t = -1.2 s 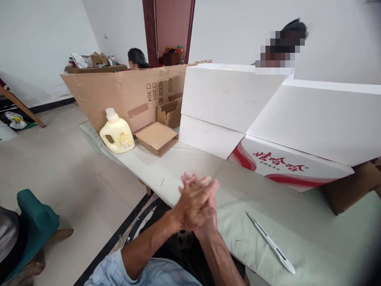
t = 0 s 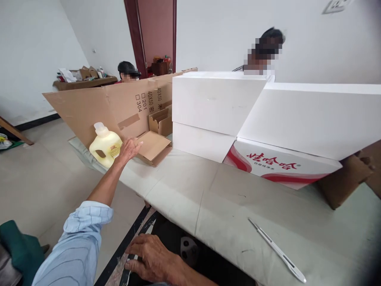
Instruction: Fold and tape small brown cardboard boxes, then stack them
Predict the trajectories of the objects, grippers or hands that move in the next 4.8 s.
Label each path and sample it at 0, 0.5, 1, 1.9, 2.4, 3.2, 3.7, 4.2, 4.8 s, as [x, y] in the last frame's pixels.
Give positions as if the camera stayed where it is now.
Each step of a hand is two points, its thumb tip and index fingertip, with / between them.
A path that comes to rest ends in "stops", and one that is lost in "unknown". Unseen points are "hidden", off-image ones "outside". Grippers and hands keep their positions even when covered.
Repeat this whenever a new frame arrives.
white utility knife: [279, 250] [279, 250] [279, 250] [279, 250] [279, 250] [283, 241] [252, 232] [256, 237] [309, 267]
small brown cardboard box: [154, 148] [162, 155] [176, 170] [199, 178] [211, 190] [218, 199] [215, 203] [210, 196] [224, 211]
left hand: [142, 143]/[139, 140] [152, 159]/[148, 152] [156, 163]/[152, 164] [169, 176]/[164, 168] [170, 188]/[169, 180] [186, 221]/[206, 215] [178, 225]/[192, 220] [171, 201]/[169, 203] [179, 201]/[169, 207]
right hand: [125, 261]/[124, 254] [194, 212]/[189, 205] [188, 191]/[188, 182] [189, 204]/[181, 205] [213, 230]/[210, 228] [290, 247]/[287, 252] [246, 216]/[241, 197] [255, 236]/[261, 245] [206, 218]/[207, 216]

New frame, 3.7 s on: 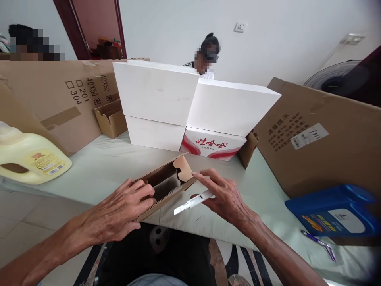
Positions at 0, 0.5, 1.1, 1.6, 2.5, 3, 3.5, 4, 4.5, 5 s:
white utility knife: [195, 201] [203, 202] [213, 209] stops
small brown cardboard box: [163, 188] [156, 183] [165, 191] [163, 192] [164, 187] [166, 188] [166, 186] [166, 186] [166, 186] [160, 189]
left hand: [137, 219]/[148, 209] [126, 198]/[122, 202] [133, 196]/[123, 205] [132, 192]/[125, 201] [113, 192]/[130, 193] [114, 194]/[120, 202] [119, 192]/[139, 185] [131, 203]/[142, 202] [65, 215]/[77, 197] [61, 221]/[73, 214]
right hand: [192, 190]/[188, 175] [203, 201]/[208, 207] [159, 203]/[161, 201] [175, 197]/[171, 204] [220, 277]/[215, 277] [208, 221]/[204, 202] [197, 201]/[184, 188] [158, 225]/[142, 204] [171, 194]/[164, 195] [174, 181]/[184, 192]

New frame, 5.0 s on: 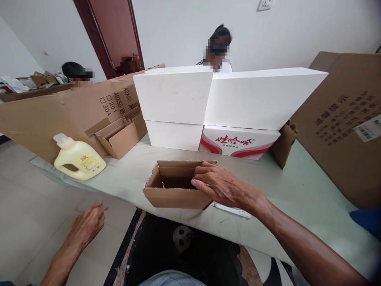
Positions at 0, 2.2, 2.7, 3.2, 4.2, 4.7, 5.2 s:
small brown cardboard box: [177, 187] [320, 140] [315, 141] [309, 143] stops
right hand: [192, 180]/[204, 192] [312, 150]/[317, 152] unknown

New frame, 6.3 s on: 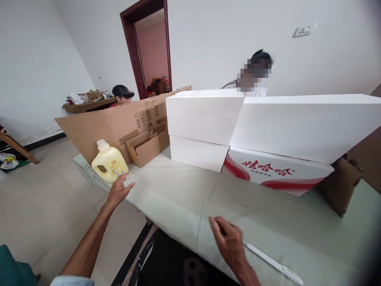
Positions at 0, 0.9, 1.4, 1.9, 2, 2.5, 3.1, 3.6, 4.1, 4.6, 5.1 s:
white utility knife: [272, 262] [272, 262] [272, 262] [272, 262] [272, 262] [272, 262] [244, 212] [210, 203] [205, 199] [222, 193] [266, 244]
small brown cardboard box: [146, 149] [160, 173] [178, 239] [193, 218] [193, 207] [196, 198] [197, 202] [195, 204] [194, 203] [193, 200] [196, 201]
left hand: [132, 181]/[129, 172] [144, 184]/[143, 186] [165, 182]/[161, 190] unknown
right hand: [209, 218]/[213, 232] [257, 248]/[258, 245] [233, 275]/[229, 214] [226, 237]/[225, 201] [229, 220]/[224, 194] [242, 223]/[240, 216] [253, 218]/[247, 219] [216, 202]/[218, 209] [210, 198]/[217, 206] [233, 192]/[235, 202] [270, 247]/[268, 246]

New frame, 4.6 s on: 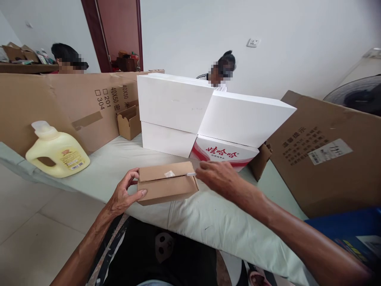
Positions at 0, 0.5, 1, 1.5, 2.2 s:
white utility knife: [193, 174] [219, 207] hidden hidden [228, 213]
left hand: [146, 190]/[139, 182] [149, 190]/[150, 168] [150, 181]/[158, 170] [145, 183]/[154, 176] [145, 190]/[140, 179]
right hand: [201, 172]/[201, 180] [221, 208]/[220, 207] [178, 197]/[177, 174] [183, 189]/[189, 186] [187, 185]/[193, 178]

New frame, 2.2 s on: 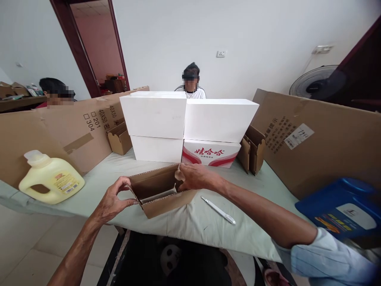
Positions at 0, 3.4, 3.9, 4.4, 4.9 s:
small brown cardboard box: [162, 191] [257, 151] stops
small brown cardboard box: hidden [105, 153] [128, 173] [159, 208] [158, 193]
left hand: [137, 197]/[131, 188] [99, 154]/[91, 149] [106, 169]/[102, 174] [137, 188]/[138, 193] [137, 205]/[129, 179]

